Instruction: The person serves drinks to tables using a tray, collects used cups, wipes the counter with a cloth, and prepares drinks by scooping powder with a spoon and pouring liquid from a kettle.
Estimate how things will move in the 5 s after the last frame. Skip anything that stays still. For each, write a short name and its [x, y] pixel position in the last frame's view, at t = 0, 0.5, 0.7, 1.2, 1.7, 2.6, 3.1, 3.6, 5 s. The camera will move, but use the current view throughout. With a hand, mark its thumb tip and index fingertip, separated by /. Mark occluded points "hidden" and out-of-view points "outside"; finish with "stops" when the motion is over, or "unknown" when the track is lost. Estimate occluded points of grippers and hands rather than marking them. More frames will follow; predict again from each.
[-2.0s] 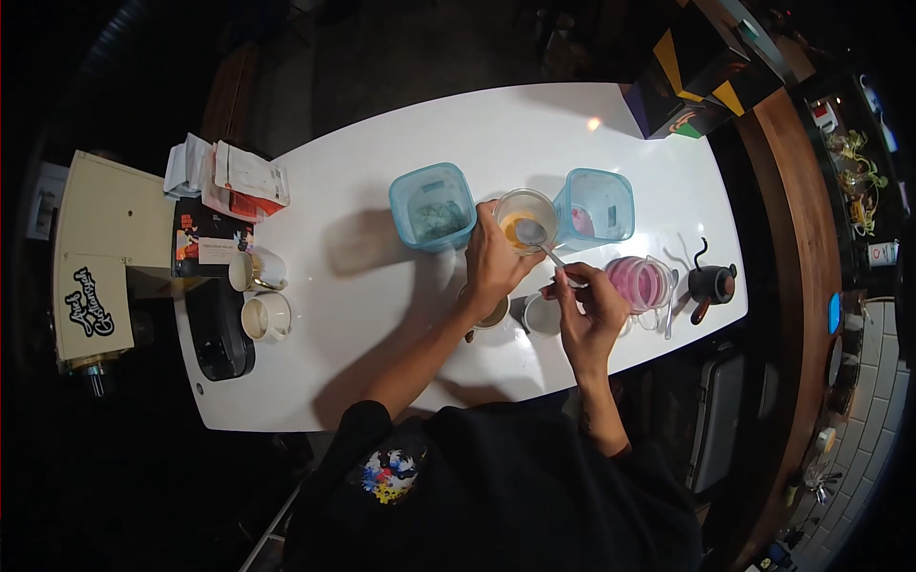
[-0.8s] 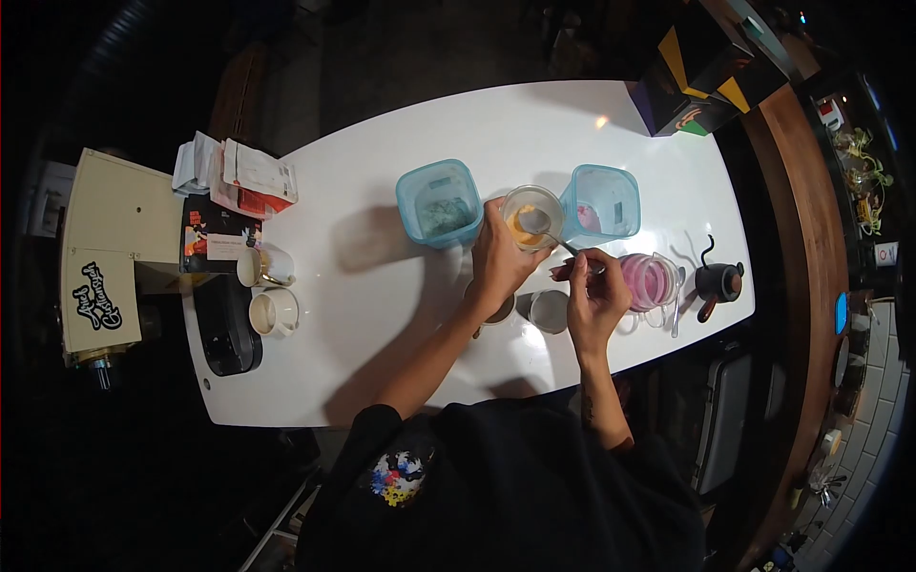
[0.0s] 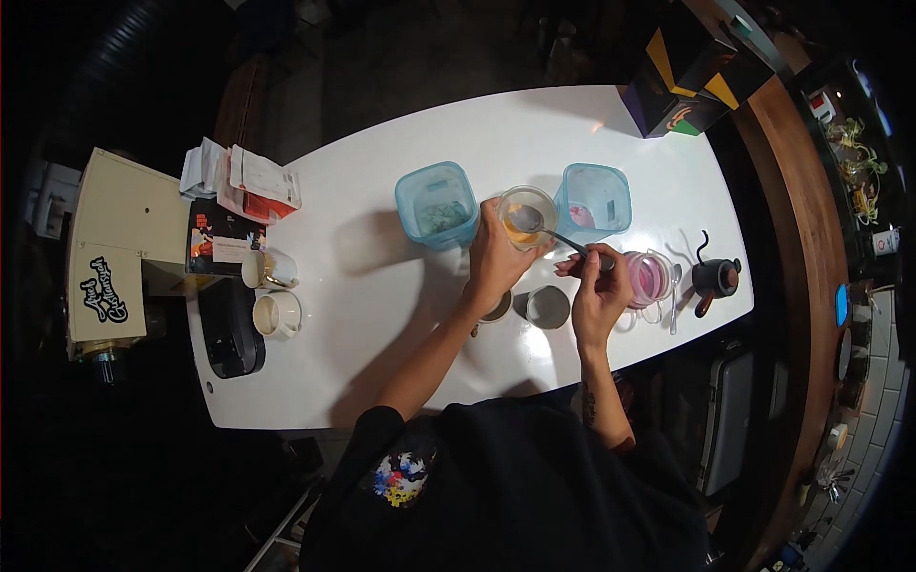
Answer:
large dark-handled spoon: [563, 239] [570, 244] [574, 247] [614, 259] [640, 306] [611, 311] [581, 252] [552, 241] [552, 241]
teal cup with white interior: [547, 306] [547, 306] [547, 306] [547, 306] [547, 306] [548, 308] [544, 310] [543, 310] [569, 318]
black gooseneck kettle: [714, 279] [714, 279] [714, 279] [714, 279] [714, 279] [714, 279] [714, 279] [714, 279] [716, 309]
left hand: [550, 240]/[501, 199] [550, 238]/[501, 197] [552, 238]/[502, 197] [530, 287]/[483, 221] [544, 344]/[535, 267] [546, 331]/[540, 284] [546, 328]/[539, 283] [547, 333]/[537, 284] [584, 339]/[578, 293]
right hand: [593, 249]/[587, 242] [611, 257]/[601, 248] [621, 262]/[609, 253] [674, 284]/[660, 271] [704, 322]/[690, 310] [662, 331]/[652, 324] [614, 265]/[612, 262] [605, 273]/[609, 248] [714, 328]/[747, 308]

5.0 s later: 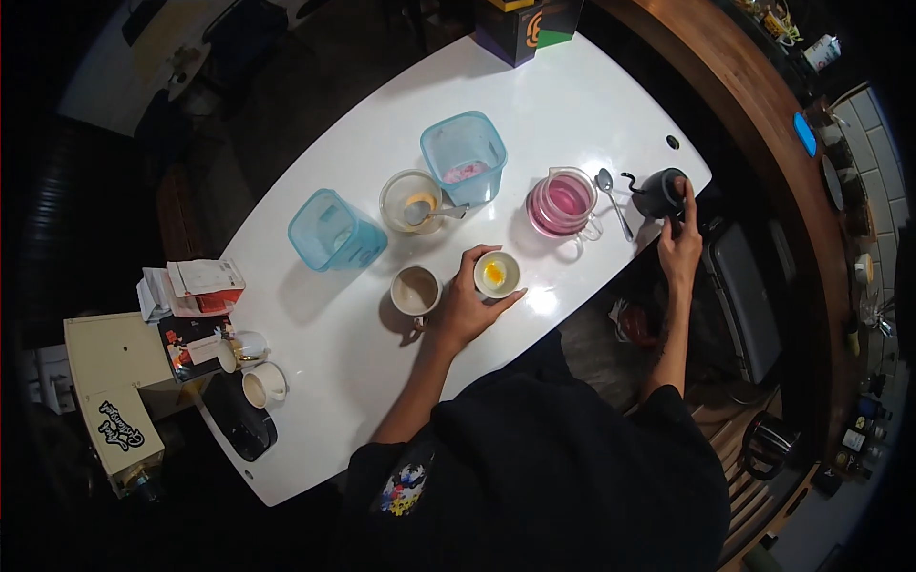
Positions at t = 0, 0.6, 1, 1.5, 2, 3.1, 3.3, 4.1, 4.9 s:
teal cup with white interior: [497, 275] [521, 272] stops
black gooseneck kettle: [660, 194] [652, 256] [627, 261] [610, 257] [622, 255] [624, 253] [620, 251] [624, 251] [614, 254]
left hand: [522, 288]/[494, 247] [538, 285]/[527, 245] [542, 288]/[530, 248] [541, 302]/[527, 246] stops
right hand: [669, 215]/[693, 178] [662, 294]/[684, 240] [635, 299]/[654, 244] [621, 296]/[634, 239] [630, 293]/[645, 237] [638, 287]/[647, 234] [635, 285]/[645, 230] [638, 286]/[648, 230] [627, 289]/[637, 234]

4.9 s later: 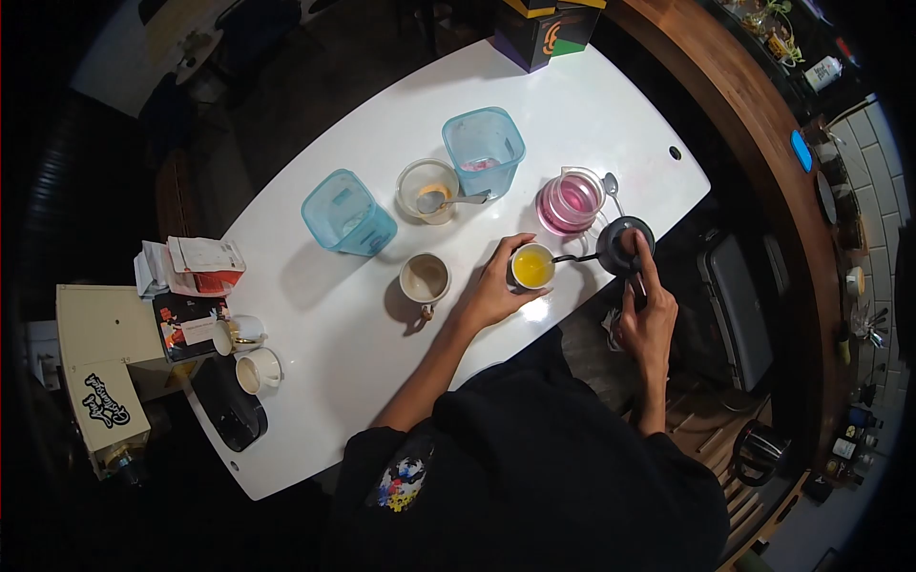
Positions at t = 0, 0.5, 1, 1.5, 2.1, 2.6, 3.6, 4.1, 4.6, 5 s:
teal cup with white interior: [531, 266] [531, 268] [531, 267] [531, 266] [530, 267] [526, 257] [515, 249] stops
black gooseneck kettle: [624, 246] [622, 247] [621, 252] [623, 253] [619, 258] [682, 229] [665, 173] stops
left hand: [548, 289]/[532, 232] [548, 294]/[533, 234] [545, 303]/[523, 236] [548, 292]/[528, 237] [549, 286]/[532, 238] [549, 277]/[528, 230] [527, 254]/[499, 226] [701, 352]/[703, 339] [754, 370]/[753, 365] [780, 342]/[784, 331]
right hand: [633, 283]/[645, 229] [629, 285]/[640, 230] [629, 293]/[640, 236] [629, 294]/[641, 238] [625, 290]/[655, 239] [689, 254]/[713, 214] [686, 218]/[714, 193] [733, 367]/[740, 361] [841, 364]/[837, 371] [843, 338]/[845, 336]

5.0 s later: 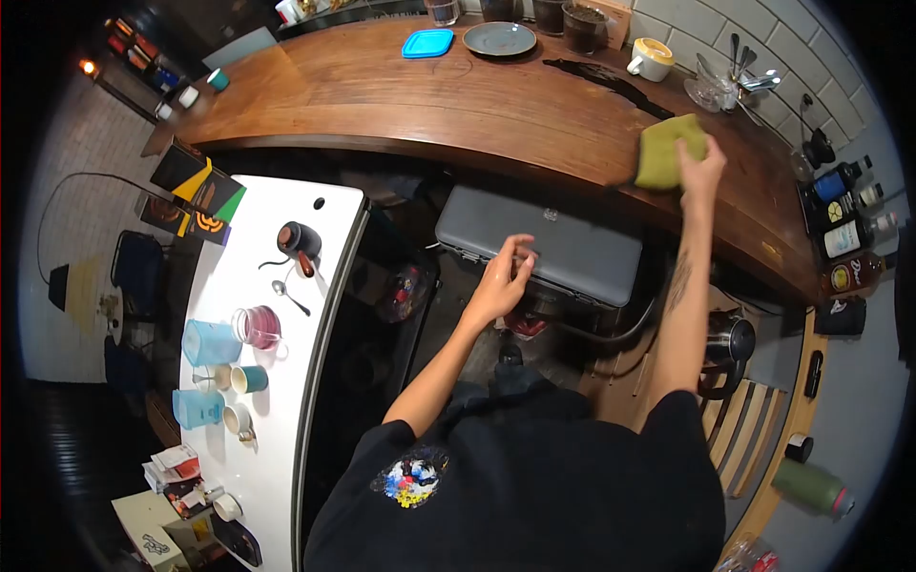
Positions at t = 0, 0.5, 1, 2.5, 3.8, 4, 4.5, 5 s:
teal cup with white interior: [249, 379] [249, 379] [249, 379] [249, 376] [238, 440] [241, 448] [235, 462] [238, 447]
green cloth with dark trim: [668, 150] [520, 268] [488, 270] [284, 378] [259, 380] [248, 373] [256, 399] [290, 396]
left hand: [531, 257]/[532, 238] [541, 270]/[522, 226] [506, 274]/[472, 228] [255, 373]/[235, 365] [244, 435]/[221, 429] [247, 443]/[223, 438] [238, 454]/[218, 454] [243, 441]/[221, 438]
right hand: [672, 140]/[677, 133] [534, 279]/[526, 257] [494, 282]/[486, 259] [294, 397]/[282, 382] [268, 392]/[256, 379] [256, 385]/[245, 373] [264, 411]/[251, 404] [301, 388]/[291, 383]

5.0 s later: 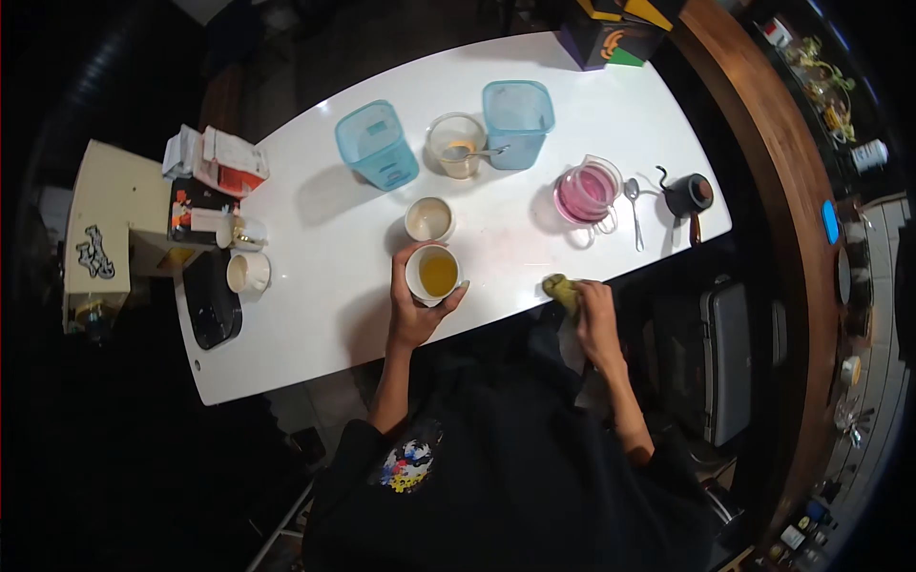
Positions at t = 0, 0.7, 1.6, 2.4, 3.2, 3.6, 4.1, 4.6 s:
teal cup with white interior: [432, 273] [654, 277] [620, 268] [471, 246] [403, 232] [400, 235] [396, 244] [442, 237]
black gooseneck kettle: [687, 196] [687, 196] [687, 194] [656, 278] [614, 246] [612, 242] [609, 240] [674, 264]
green cloth with dark trim: [563, 293] [730, 363] [740, 341] stops
left hand: [465, 284]/[429, 243] [600, 295]/[592, 243] [571, 279]/[542, 243] [487, 279]/[466, 226] [454, 273]/[438, 219] [453, 274]/[436, 220] [450, 278]/[433, 224] [476, 273]/[458, 219]
right hand: [579, 298]/[574, 283] [750, 357]/[749, 357] [686, 216]/[711, 182] [652, 305]/[689, 268] [598, 275]/[640, 232] [595, 272]/[637, 228] [598, 270]/[636, 226] [670, 292]/[709, 254]

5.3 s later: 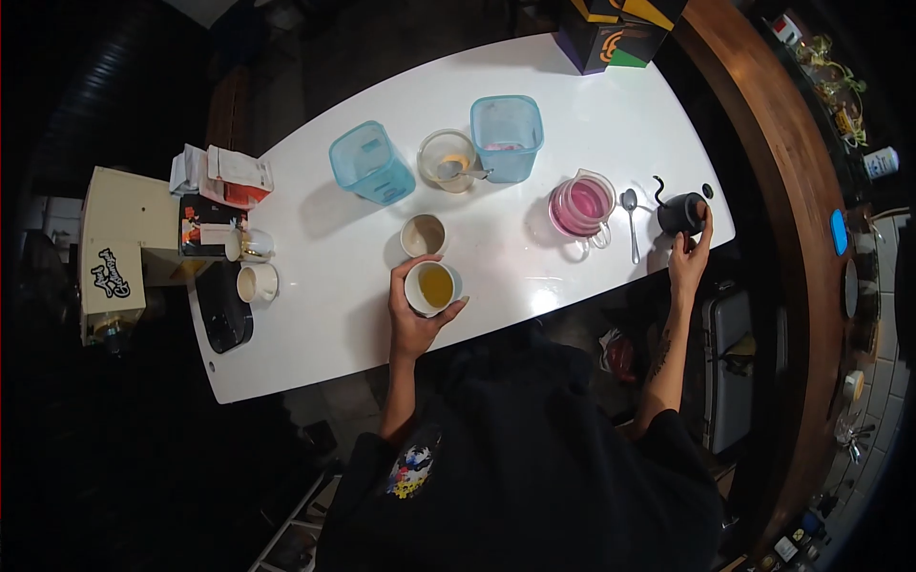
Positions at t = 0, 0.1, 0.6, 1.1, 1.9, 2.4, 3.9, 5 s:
teal cup with white interior: [432, 287] [436, 289] [546, 294] [607, 317] [496, 317] [443, 318] [370, 320] [348, 275]
green cloth with dark trim: [739, 350] [739, 350] [739, 350] [741, 351] [591, 318] [528, 279] [493, 292] [479, 299]
left hand: [465, 296]/[429, 257] [469, 298]/[433, 258] [568, 317]/[555, 264] [614, 342]/[623, 293] [519, 335]/[503, 286] [471, 332]/[445, 289] [398, 326]/[364, 294] [374, 277]/[342, 254]
right hand: [681, 232]/[707, 203] [678, 225]/[705, 199] [726, 313]/[739, 316] [738, 347]/[751, 354] [600, 298]/[607, 298] [512, 280]/[518, 254] [464, 294]/[480, 258] [465, 307]/[475, 271]

